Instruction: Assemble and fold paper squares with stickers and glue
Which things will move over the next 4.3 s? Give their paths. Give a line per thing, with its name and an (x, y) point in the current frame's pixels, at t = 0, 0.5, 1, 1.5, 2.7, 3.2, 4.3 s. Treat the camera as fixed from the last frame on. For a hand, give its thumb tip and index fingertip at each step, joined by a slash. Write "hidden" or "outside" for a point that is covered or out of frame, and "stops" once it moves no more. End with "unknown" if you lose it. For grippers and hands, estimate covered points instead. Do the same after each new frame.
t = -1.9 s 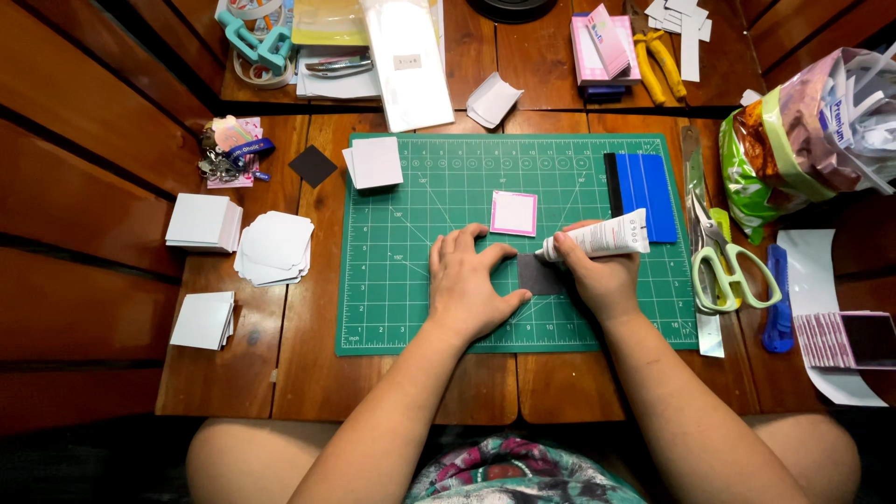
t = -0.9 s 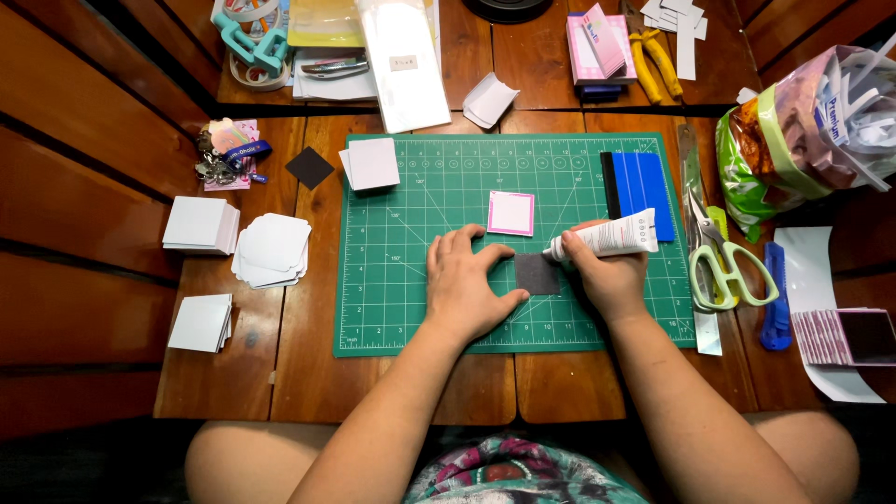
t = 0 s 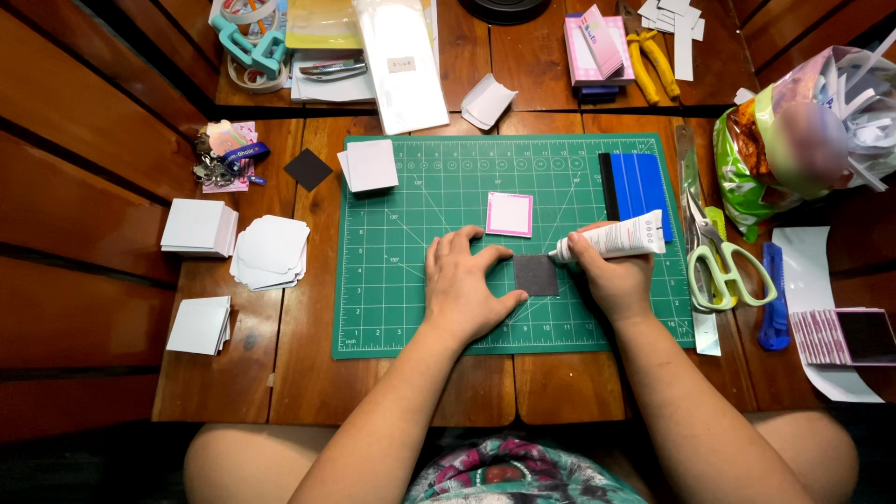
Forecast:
white glue tube: (616, 239) (620, 240) (626, 241) (623, 244) (625, 262) (628, 272) (630, 263)
right hand: (571, 232)/(581, 232) (575, 232)/(584, 233) (578, 231)/(588, 233) (577, 237)/(588, 236) (581, 256)/(590, 257) (582, 267)/(590, 266) (581, 254)/(589, 251)

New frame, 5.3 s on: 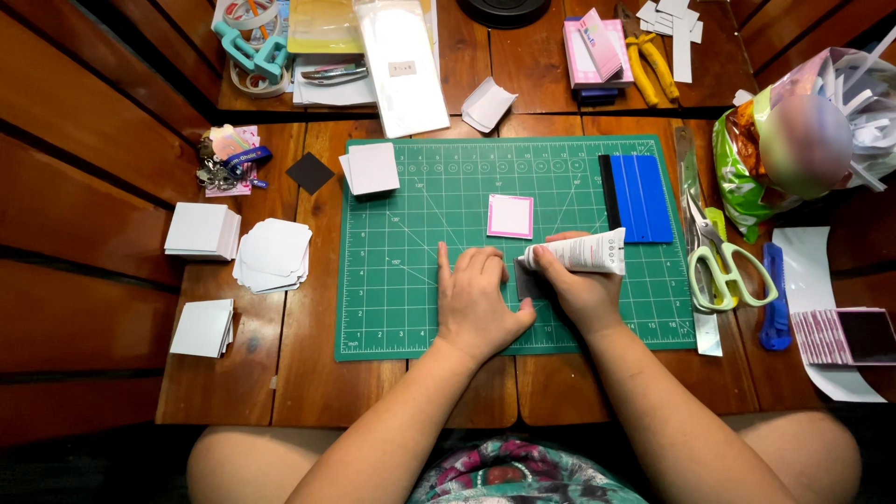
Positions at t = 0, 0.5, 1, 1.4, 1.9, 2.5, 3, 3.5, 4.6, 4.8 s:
white glue tube: (577, 253) (578, 255) (579, 261) (582, 267) (583, 276) (589, 276) (597, 278) (608, 278) (627, 280) (630, 280)
right hand: (534, 250)/(546, 246) (533, 253)/(544, 250) (535, 259)/(546, 255) (537, 265)/(547, 263) (538, 276)/(547, 269) (543, 279)/(549, 274) (551, 278)/(560, 274) (561, 276)/(571, 275) (582, 276)/(592, 278) (586, 276)/(597, 274)

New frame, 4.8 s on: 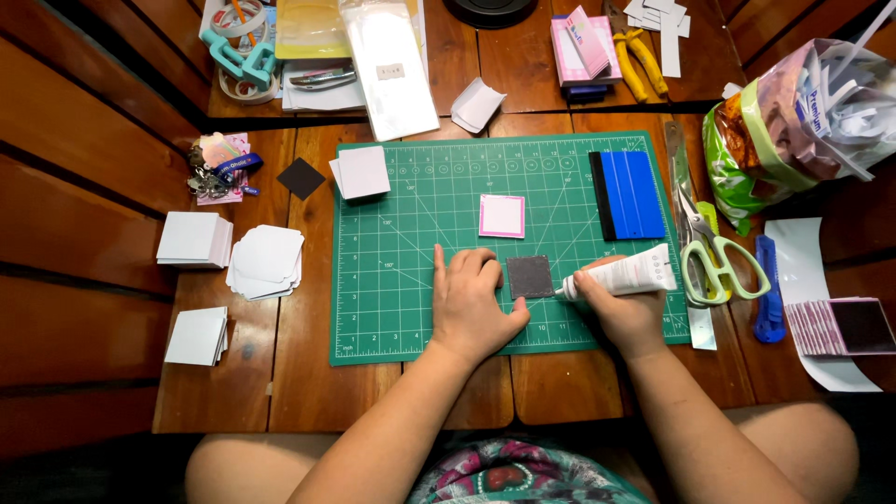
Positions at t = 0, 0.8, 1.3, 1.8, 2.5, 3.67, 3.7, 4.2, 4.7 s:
white glue tube: (623, 276) (612, 283) (609, 288) (625, 258) (617, 218) (616, 218) (616, 218) (617, 219) (633, 217)
small white glue cap: hidden hidden hidden (446, 277) (542, 226) (558, 227) stops
left hand: (516, 304)/(498, 294) (516, 298)/(507, 302) (496, 281)/(482, 294) (451, 286)/(450, 265) (544, 225)/(545, 202) (549, 227)/(556, 218) stops
right hand: (579, 273)/(590, 271) (603, 277)/(585, 269) (603, 281)/(585, 271) (636, 251)/(608, 238) (627, 203)/(591, 208) (628, 200)/(578, 213) (628, 200)/(579, 213) (626, 200)/(579, 213) (632, 203)/(588, 213)

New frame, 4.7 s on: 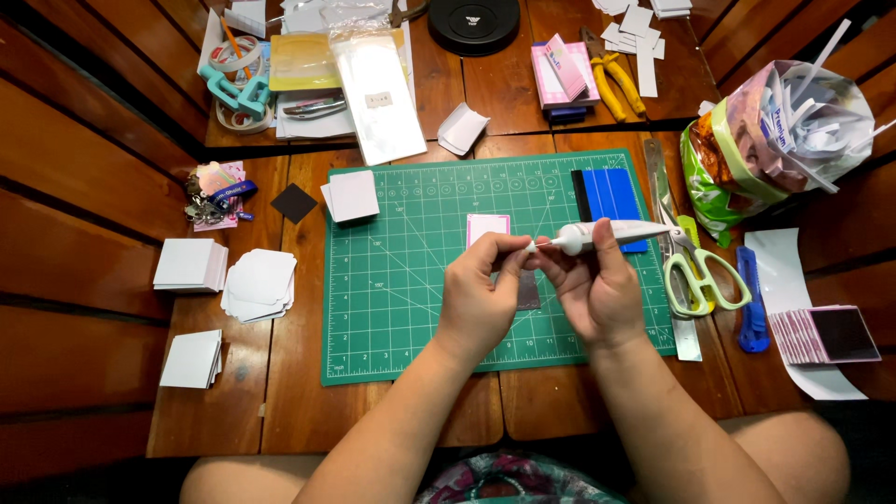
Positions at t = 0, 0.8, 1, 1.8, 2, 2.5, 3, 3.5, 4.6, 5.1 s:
white glue tube: (605, 235) (591, 244) (592, 247) (586, 255) (620, 223) (646, 201) stops
small white glue cap: (531, 246) (534, 257) (544, 261) (574, 272) (581, 274) (657, 247) hidden hidden (662, 250) (662, 250)
black magnet square: (522, 290) (522, 290) (522, 290) (522, 290) (522, 290) (522, 290) (519, 291) (519, 293) (536, 286) (542, 290)
left hand: (524, 247)/(530, 240) (543, 262)/(537, 250) (538, 256)/(525, 265) (548, 266)/(529, 282) (529, 281)/(511, 271) (516, 328)/(509, 267) (518, 318)/(504, 281) (514, 316)/(502, 275) (518, 289)/(541, 294) (513, 288)/(548, 278)
right hand: (606, 222)/(565, 232) (580, 235)/(559, 241) (580, 239)/(562, 244) (580, 243)/(559, 255) (597, 235)/(591, 243) (630, 217)/(657, 205) (633, 222)/(660, 207) (613, 256)/(631, 235) (536, 314)/(554, 255) (541, 314)/(558, 257)

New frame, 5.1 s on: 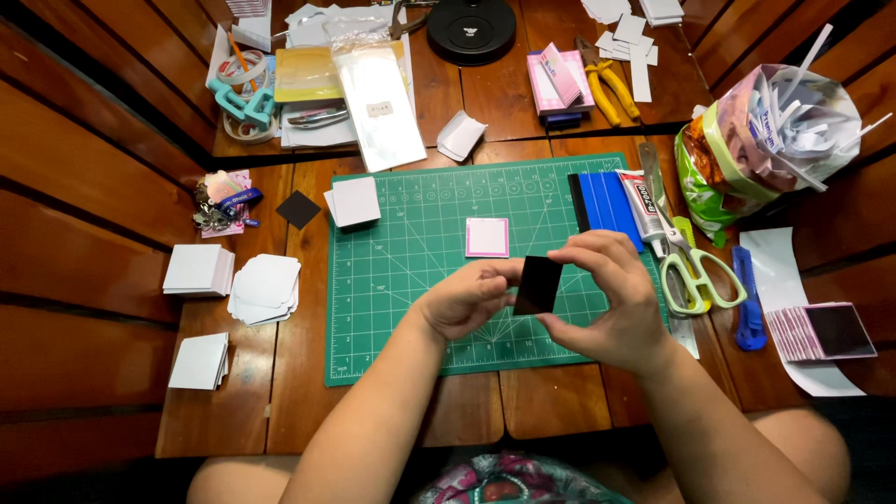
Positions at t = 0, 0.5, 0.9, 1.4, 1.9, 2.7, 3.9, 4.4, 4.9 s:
black magnet square: (538, 286) (635, 261) (622, 276) (612, 279) (561, 261) (486, 241) stops
left hand: (509, 285)/(544, 275) (442, 212)/(450, 230) (492, 258)/(469, 224) (497, 245)/(478, 238) (472, 236)/(481, 224) (466, 239)/(477, 208) stops
right hand: (537, 310)/(552, 254) (656, 301)/(603, 250) (652, 302)/(588, 266) (631, 309)/(587, 271) (559, 301)/(570, 244) (504, 264)/(494, 218) stops

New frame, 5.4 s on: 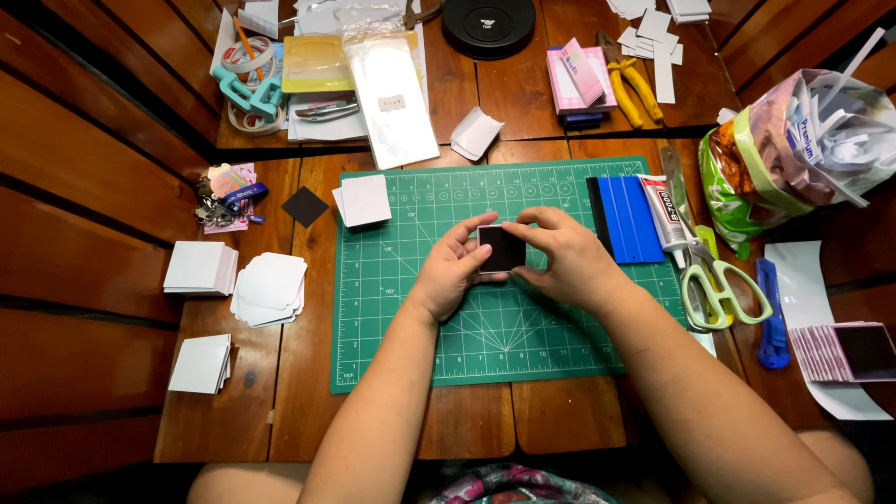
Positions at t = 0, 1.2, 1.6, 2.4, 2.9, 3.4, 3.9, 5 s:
left hand: (491, 249)/(495, 214) (489, 246)/(494, 215) (489, 246)/(495, 215) (489, 247)/(494, 217) (490, 248)/(495, 217) (489, 248)/(494, 217) (486, 247)/(490, 216) (497, 238)/(497, 233)
right hand: (518, 272)/(509, 228) (518, 272)/(509, 229) (517, 273)/(511, 230) (515, 272)/(508, 230) (516, 274)/(508, 231) (514, 274)/(507, 228) (525, 228)/(521, 215) (512, 238)/(514, 232)

